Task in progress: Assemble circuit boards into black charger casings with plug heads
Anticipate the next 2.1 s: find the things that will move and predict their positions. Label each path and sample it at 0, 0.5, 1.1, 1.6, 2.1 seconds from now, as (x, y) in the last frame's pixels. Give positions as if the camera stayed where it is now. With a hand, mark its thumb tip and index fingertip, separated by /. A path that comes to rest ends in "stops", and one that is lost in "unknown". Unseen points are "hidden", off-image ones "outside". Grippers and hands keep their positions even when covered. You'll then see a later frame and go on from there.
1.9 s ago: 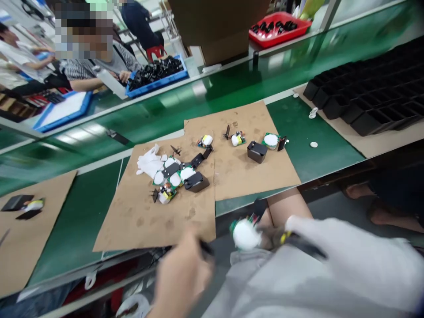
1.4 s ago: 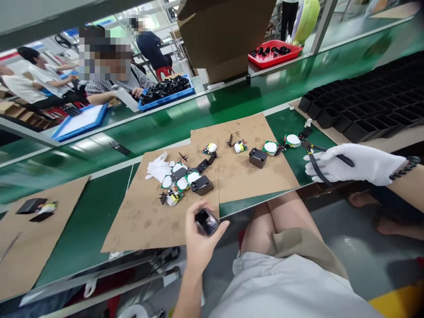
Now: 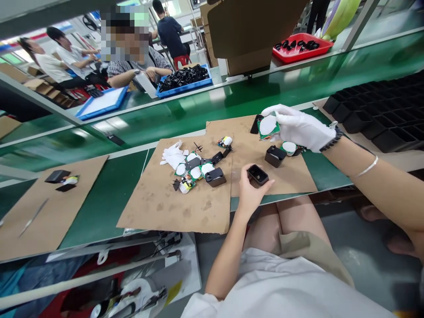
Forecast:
black charger casing: (257, 176) (258, 186) (260, 194) (262, 203) (241, 210)
green circuit board with plug head: (268, 126) (284, 163) (283, 188) (280, 204) (256, 208)
left hand: (273, 181)/(256, 167) (278, 197)/(258, 171) (288, 210)/(266, 174) (289, 225)/(268, 177) (269, 230)/(250, 181)
right hand: (274, 116)/(264, 115) (290, 168)/(289, 156) (281, 206)/(294, 184) (279, 221)/(275, 215) (259, 219)/(258, 215)

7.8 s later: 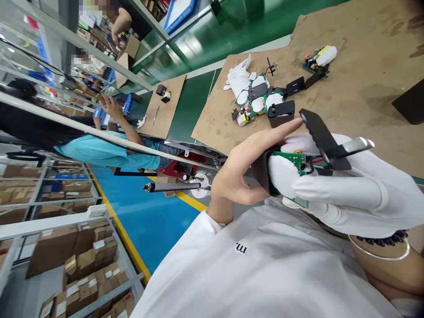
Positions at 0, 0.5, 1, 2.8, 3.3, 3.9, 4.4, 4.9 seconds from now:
black charger casing: (260, 172) (269, 151) (290, 141) (296, 152) (302, 163) (320, 153) (351, 148) (349, 156)
green circuit board with plug head: hidden (294, 155) hidden (324, 157) (327, 155) (330, 153) (363, 147) (357, 157)
left hand: (279, 186)/(296, 116) (286, 170)/(317, 108) (298, 150)/(357, 69) (316, 173)/(360, 109) (322, 178)/(390, 119) (340, 175)/(346, 123) (373, 160)/(371, 126) (376, 178)/(370, 135)

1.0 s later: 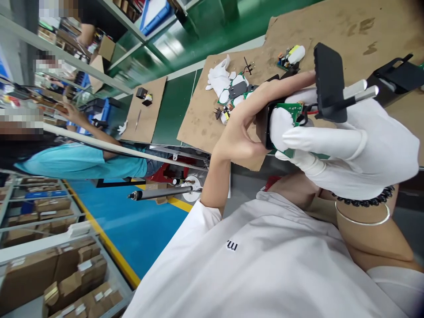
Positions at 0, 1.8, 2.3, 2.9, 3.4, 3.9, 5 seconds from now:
black charger casing: (264, 126) (274, 139) (279, 148) (298, 140) (325, 134) (324, 141) (341, 129)
green circuit board with plug head: hidden (298, 141) (301, 139) (305, 138) (335, 132) (330, 141) hidden
left hand: (271, 134)/(311, 54) (293, 157)/(321, 93) (297, 161)/(344, 97) (316, 159)/(317, 110) (344, 143)/(340, 113) (346, 158)/(339, 120) (355, 136)/(342, 112)

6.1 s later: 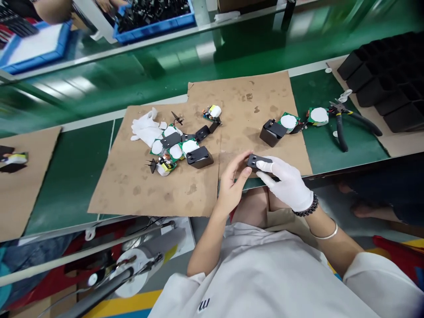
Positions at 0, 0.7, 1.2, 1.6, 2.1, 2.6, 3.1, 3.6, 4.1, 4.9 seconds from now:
black charger casing: (260, 164) (256, 161) (253, 161) (253, 158) (252, 156) (255, 159) (259, 157) (268, 154) (282, 163) (259, 18)
left hand: (250, 166)/(252, 153) (247, 158)/(259, 155) (247, 159)/(259, 156) (247, 160)/(258, 155) (225, 157)/(234, 151) (247, 160)/(246, 151) (256, 159)/(257, 148) (244, 155)/(245, 147) (241, 156)/(240, 151) (256, 169)/(260, 166)
right hand: (258, 169)/(252, 165) (254, 171)/(248, 164) (253, 172)/(258, 155) (258, 171)/(253, 165) (257, 167)/(254, 161) (255, 165)/(251, 158) (256, 169)/(251, 157) (260, 164)/(256, 154) (283, 156)/(265, 146) (250, 48)/(257, 16)

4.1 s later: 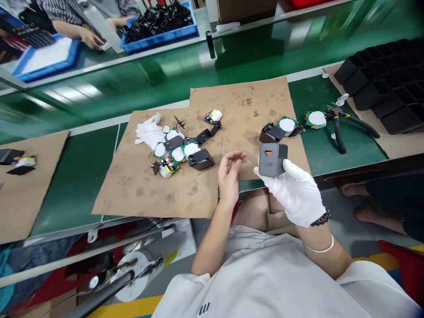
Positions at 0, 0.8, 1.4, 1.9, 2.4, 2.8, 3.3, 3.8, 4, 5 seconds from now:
black charger casing: (272, 160) (255, 33) (254, 51) (215, 70) stops
black charger casing with plug head: (272, 133) (272, 133) (272, 133) (258, 159) (256, 166) (254, 162) (263, 151) (270, 139) (274, 136) (254, 170)
left hand: (241, 158)/(240, 154) (256, 171)/(260, 168) (257, 169)/(260, 166) (265, 169)/(248, 149) (260, 171)/(248, 153) (256, 173)/(247, 154) (247, 171)/(240, 156) (247, 171)/(242, 157) (248, 170)/(243, 157) (265, 174)/(253, 155)
right hand: (281, 157)/(264, 149) (249, 58)/(255, 29) (259, 77)/(257, 58) (255, 159)/(245, 146) (258, 166)/(252, 165) (257, 167)/(250, 164) (264, 155)/(257, 150) (279, 133)/(264, 136) (280, 132)/(265, 136) (328, 122)/(327, 120)

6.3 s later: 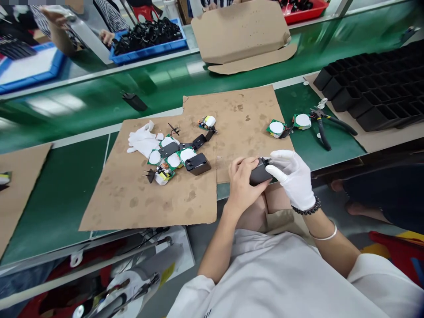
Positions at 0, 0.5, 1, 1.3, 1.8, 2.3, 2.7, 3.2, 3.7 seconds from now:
black-handled pliers: (325, 121) (325, 121) (325, 121) (325, 121) (325, 121) (325, 121) (325, 121) (325, 121) (372, 101)
black charger casing with plug head: (261, 171) (259, 170) (251, 169) (261, 163) (276, 154) (272, 155) (273, 154) (258, 161) (255, 160)
left hand: (269, 178)/(261, 163) (264, 177)/(259, 166) (260, 177)/(248, 163) (253, 178)/(239, 158) (240, 171)/(226, 159) (241, 173)/(234, 162) (242, 174)/(235, 162) (266, 174)/(249, 150) (264, 169)/(248, 161)
right hand: (266, 167)/(272, 156) (264, 171)/(270, 160) (248, 171)/(249, 161) (254, 168)/(254, 156) (264, 162)/(262, 151) (274, 146)/(271, 142) (280, 145)/(276, 139) (315, 130)/(325, 111) (369, 101)/(351, 105)

